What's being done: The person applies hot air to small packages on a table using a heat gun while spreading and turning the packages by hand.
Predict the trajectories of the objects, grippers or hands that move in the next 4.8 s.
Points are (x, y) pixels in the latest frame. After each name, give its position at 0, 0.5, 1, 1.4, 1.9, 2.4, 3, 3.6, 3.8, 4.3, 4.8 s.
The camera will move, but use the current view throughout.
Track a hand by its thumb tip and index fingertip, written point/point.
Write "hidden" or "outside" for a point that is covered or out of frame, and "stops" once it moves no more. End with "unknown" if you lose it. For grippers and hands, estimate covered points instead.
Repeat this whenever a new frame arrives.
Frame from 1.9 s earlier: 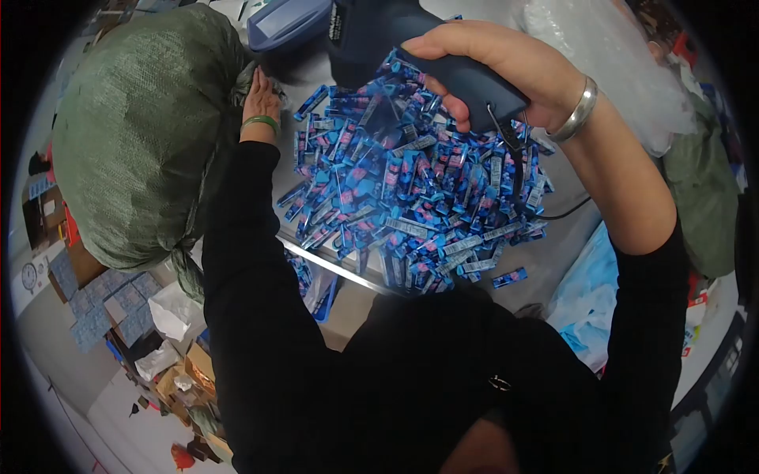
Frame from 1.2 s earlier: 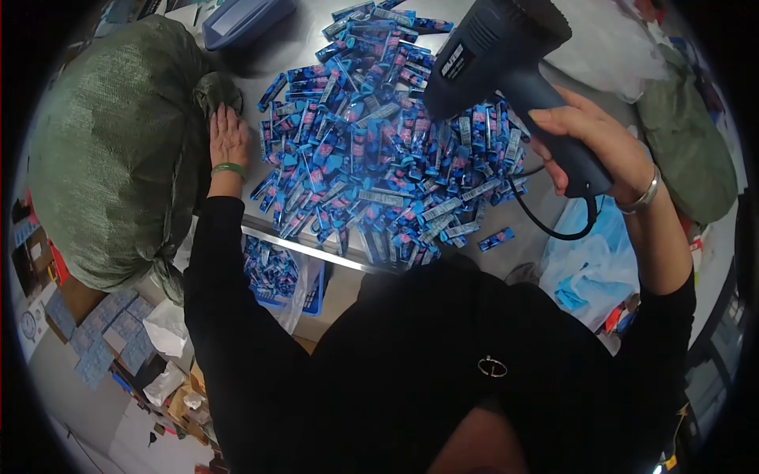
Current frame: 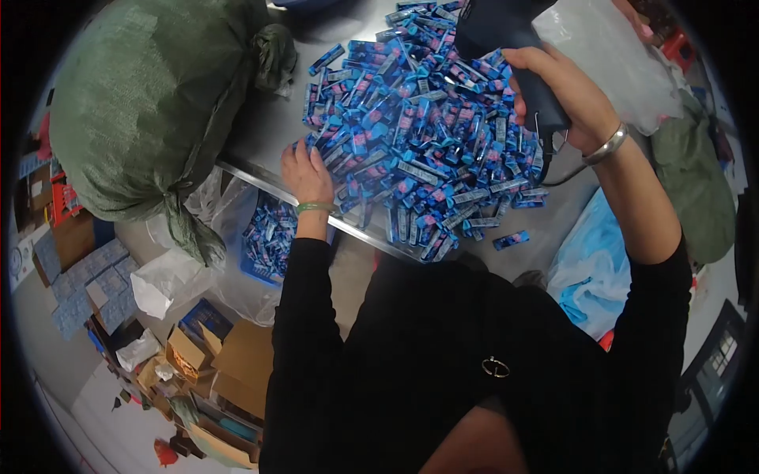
dark blue heat gun: (512, 26) (342, 42) (472, 48) (461, 71) (495, 82) (540, 211) (584, 168) (636, 183) (610, 183) (562, 189) (624, 235)
pile of small blue packages: (421, 136) (395, 157) (394, 144) (404, 158) (422, 170) (441, 169) (458, 172) (452, 149) (452, 154) (483, 192) (489, 186)
left hand: (315, 150)/(302, 139) (293, 160)/(281, 150) (298, 142)/(287, 131) (300, 116)/(290, 102) (304, 121)/(295, 107) (326, 111)/(318, 96) (433, 126)/(426, 100) (532, 200)/(536, 165) (544, 223)/(557, 196) (456, 241)/(455, 218) (469, 234)/(466, 206)
right hand: (506, 52)/(506, 60) (334, 43)/(362, 48) (499, 104)/(497, 98) (475, 132)/(473, 108) (508, 136)/(502, 97) (546, 279)/(545, 234) (574, 233)/(570, 196) (631, 200)/(627, 196) (605, 223)/(600, 201) (571, 227)/(563, 208) (616, 280)/(611, 265)

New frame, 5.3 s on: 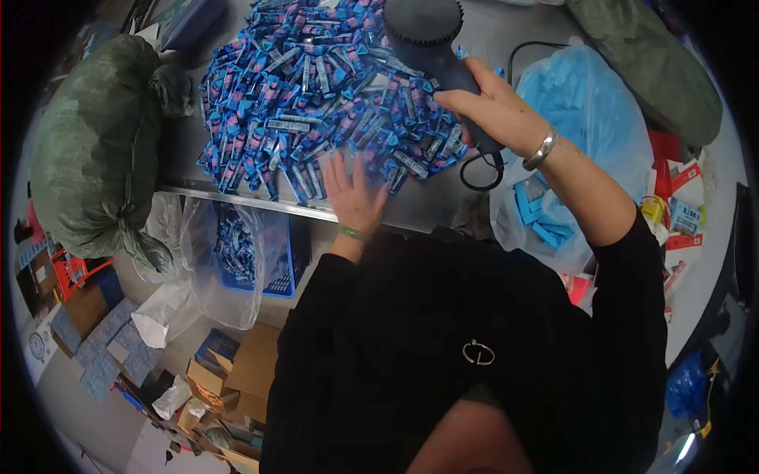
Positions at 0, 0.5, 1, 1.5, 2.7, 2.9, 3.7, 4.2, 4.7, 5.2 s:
dark blue heat gun: (429, 50) (460, 52) (488, 57) (518, 75) outside outside (273, 94) (319, 31) (277, 100) (217, 170)
pile of small blue packages: (326, 101) (325, 103) (331, 101) (349, 84) (360, 17) (329, 71) (280, 140) (280, 133) (259, 156) (261, 134)
left hand: (386, 185)/(358, 153) (372, 184)/(341, 158) (346, 180)/(316, 160) (395, 132)/(386, 108) (298, 128)/(261, 111) (283, 186)/(249, 190) (263, 188)/(234, 189) (319, 152)/(292, 134) (270, 204)/(246, 204) (241, 234)/(232, 236)
right hand: (437, 100)/(442, 84) (477, 106)/(481, 75) (507, 112)/(507, 96) (543, 125)/(537, 118) (475, 18)/(476, 20) (419, 12)/(425, 13) (298, 135)/(312, 115) (337, 64)/(363, 57) (300, 154)/(309, 118) (253, 208)/(256, 172)

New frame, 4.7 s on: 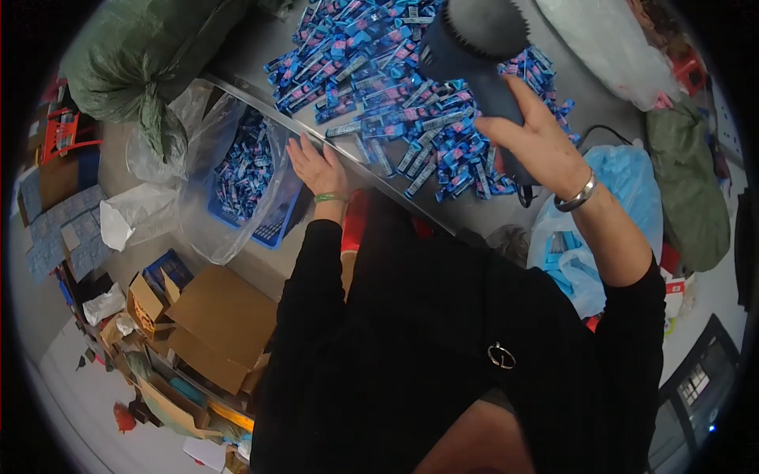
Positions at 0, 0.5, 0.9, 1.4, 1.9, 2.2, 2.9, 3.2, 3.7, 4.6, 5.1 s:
dark blue heat gun: (478, 62) (362, 76) (345, 61) (484, 39) outside outside outside outside outside outside outside
pile of small blue packages: (409, 92) (428, 75) (428, 75) (404, 77) (410, 62) (397, 37) (395, 35) (377, 22) (359, 29) (367, 17) (393, 3)
left hand: (329, 145)/(304, 132) (278, 162)/(264, 160) (263, 162)/(251, 160) (286, 90)/(269, 80) (376, 68)/(382, 34) (304, 44)/(278, 31) (327, 33)/(314, 6) (300, 27)/(279, 6) (279, 63)/(259, 54) (219, 56)/(215, 58) (302, 2)/outside
right hand: (481, 122)/(482, 94) (393, 138)/(395, 105) (379, 126)/(382, 90) (490, 114)/(492, 85) outside outside outside outside outside outside outside

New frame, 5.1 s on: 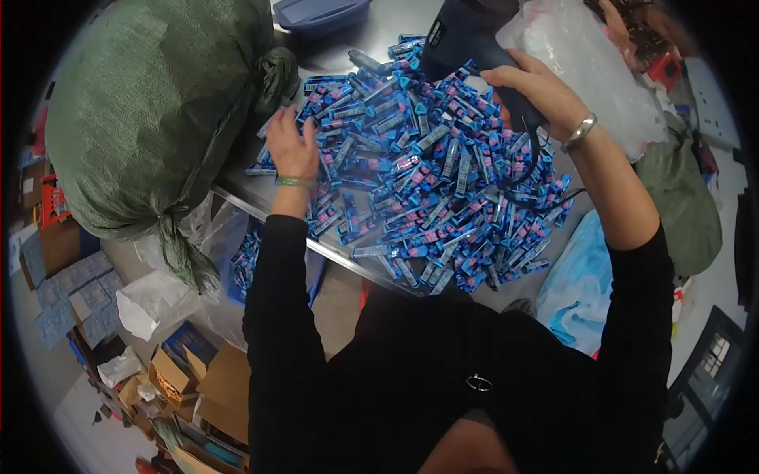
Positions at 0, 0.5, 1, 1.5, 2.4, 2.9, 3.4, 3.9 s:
dark blue heat gun: (477, 38) (444, 7) (464, 11) (534, 27) (422, 44) (436, 89) (369, 84) (330, 95)
pile of small blue packages: (427, 172) (444, 150) (442, 143) (429, 162) (415, 178) (401, 195) (398, 196) (395, 189)
left hand: (310, 121)/(294, 107) (349, 82)/(334, 68) (338, 75)/(326, 66) (484, 138)/(458, 97) (318, 167)/(286, 159) (330, 201)/(298, 184) (287, 183)/(263, 172) (248, 185)/(235, 183)
right hand: (485, 73)/(488, 72) (434, 23)/(443, 24) (456, 40)/(468, 20) (514, 57)/(518, 42) (418, 84)/(433, 64) (450, 150)/(453, 119) (373, 105)/(389, 91) (350, 145)/(358, 110)

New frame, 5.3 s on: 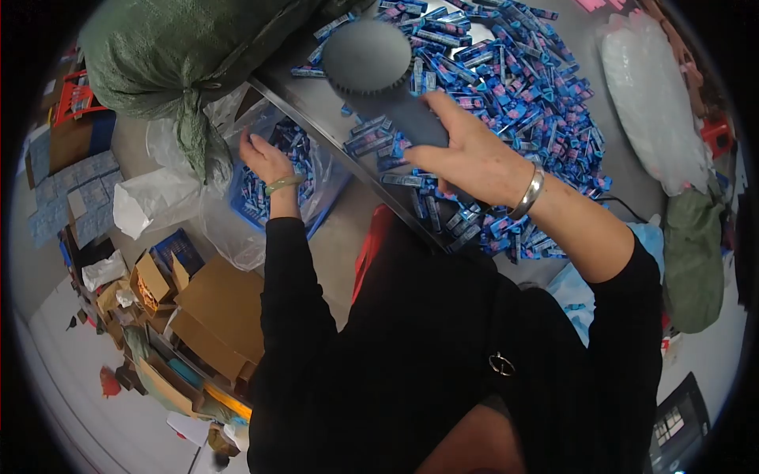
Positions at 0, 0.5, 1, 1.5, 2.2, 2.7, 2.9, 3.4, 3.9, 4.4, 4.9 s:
dark blue heat gun: (377, 81) (571, 37) (455, 9) (571, 25) (589, 120) (643, 174) (627, 146) (567, 116) (544, 100) (538, 210) (484, 210)
pile of small blue packages: (492, 124) (485, 136) (486, 128) (474, 116) (546, 113) (519, 125) (524, 129) (503, 136) (488, 155) (497, 181) (497, 181)
left hand: (256, 132)/(246, 127) (453, 114)/(427, 80) (405, 148)/(379, 117) (352, 47)/(331, 31) (421, 78)/(401, 49) (497, 158)/(520, 138) (482, 106)/(494, 74) (439, 54)/(437, 20) (391, 144)/(371, 120) (333, 183)/(312, 169) (331, 193)/(309, 182)
right hand: (412, 142)/(421, 107) (569, 92)/(571, 68) (456, 68)/(469, 40) (559, 74)/(570, 53) (592, 185)/(594, 152) (623, 213)/(637, 195) (616, 192)/(623, 175) (569, 183)/(568, 149) (538, 131)/(545, 98) (544, 280)/(548, 231) (506, 283)/(503, 235)

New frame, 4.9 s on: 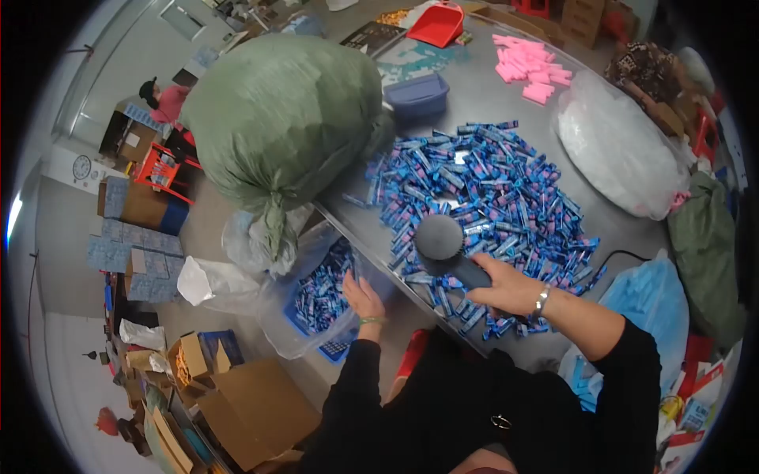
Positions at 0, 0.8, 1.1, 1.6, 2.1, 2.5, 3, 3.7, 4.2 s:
dark blue heat gun: (445, 249) (593, 209) (520, 181) (527, 138) (610, 269) (590, 211) (565, 196) (592, 246) (541, 173)
pile of small blue packages: (480, 213) (490, 227) (490, 229) (485, 221) (510, 230) (521, 231) (504, 227) (517, 232) (495, 228)
left hand: (363, 279)/(348, 270) (433, 290)/(423, 267) (424, 286)/(410, 265) (404, 265)/(390, 250) (413, 250)/(402, 234) (477, 255)/(474, 233) (445, 254)/(436, 234) (507, 300)/(514, 276) (499, 301)/(519, 279)
right hand: (471, 296)/(469, 271) (582, 252)/(589, 237) (529, 227)/(529, 214) (530, 173)/(534, 170) (619, 313)/(616, 294) (587, 253)/(588, 245) (565, 240)/(567, 227) (595, 289)/(597, 270) (547, 218)/(548, 209)

